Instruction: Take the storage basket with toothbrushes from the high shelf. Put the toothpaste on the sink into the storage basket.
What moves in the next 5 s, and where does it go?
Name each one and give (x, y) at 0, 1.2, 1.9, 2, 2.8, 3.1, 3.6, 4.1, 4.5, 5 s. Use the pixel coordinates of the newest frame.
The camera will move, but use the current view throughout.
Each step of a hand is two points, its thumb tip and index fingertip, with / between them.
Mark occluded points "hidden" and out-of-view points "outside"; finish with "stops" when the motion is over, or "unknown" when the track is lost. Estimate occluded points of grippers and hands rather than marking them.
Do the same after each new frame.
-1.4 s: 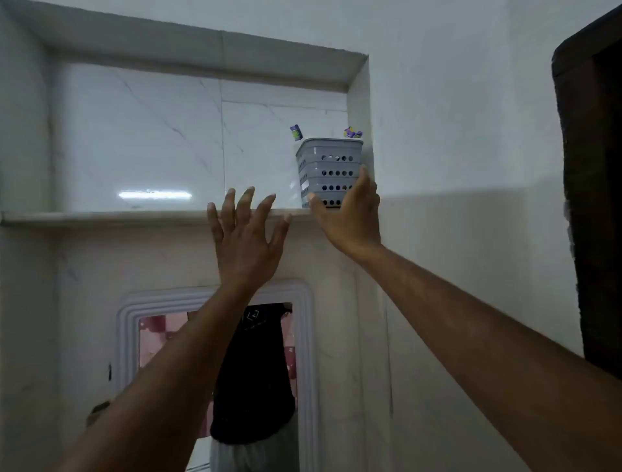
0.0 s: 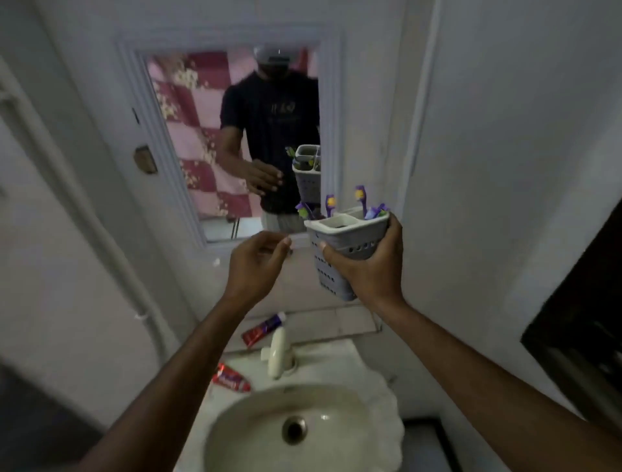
gray perforated toothbrush basket: (347, 251) (318, 341) (326, 343) stops
short red toothpaste tube: (231, 379) hidden (308, 327) (312, 328) stops
red and purple toothpaste tube: (263, 329) (263, 329) hidden hidden (267, 326) (265, 328) (266, 319) (303, 284) (327, 295) (328, 311)
left hand: (287, 243)/(287, 245) (243, 358)/(236, 357) (297, 324)/(299, 313) (303, 320)/(306, 311) (260, 334)/(259, 334) (259, 341)/(254, 327) (259, 317)/(258, 320) (299, 267)/(297, 266) (323, 281)/(322, 281) (321, 297)/(321, 298)
right hand: (325, 247)/(377, 213) (297, 350)/(341, 329) (303, 359)/(341, 335) (305, 360)/(342, 335) (302, 352)/(343, 332) (299, 351)/(342, 330) (299, 350)/(341, 332) (304, 352)/(342, 338) stops

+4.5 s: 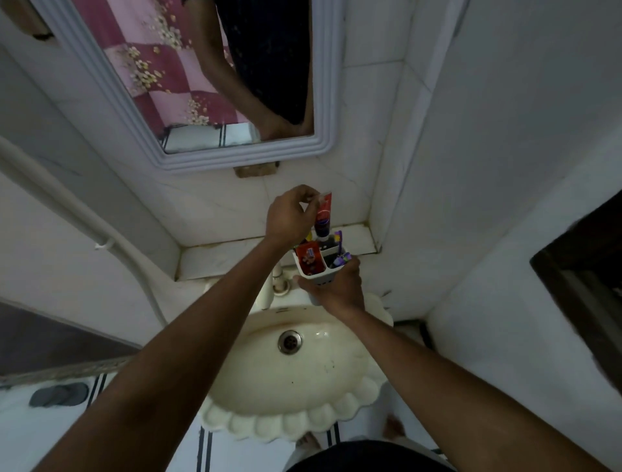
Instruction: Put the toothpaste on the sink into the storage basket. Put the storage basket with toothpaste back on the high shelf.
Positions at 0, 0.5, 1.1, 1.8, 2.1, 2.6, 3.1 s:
gray perforated toothbrush basket: (322, 266) (323, 265) (324, 254) outside hidden hidden hidden
red and purple toothpaste tube: (323, 215) (324, 235) (324, 235) (324, 235) hidden hidden hidden
left hand: (319, 197)/(317, 197) (316, 216)/(316, 216) (268, 231)/(260, 225) outside unknown
right hand: (294, 278)/(337, 260) (294, 279)/(339, 258) (301, 266)/(342, 239) outside unknown

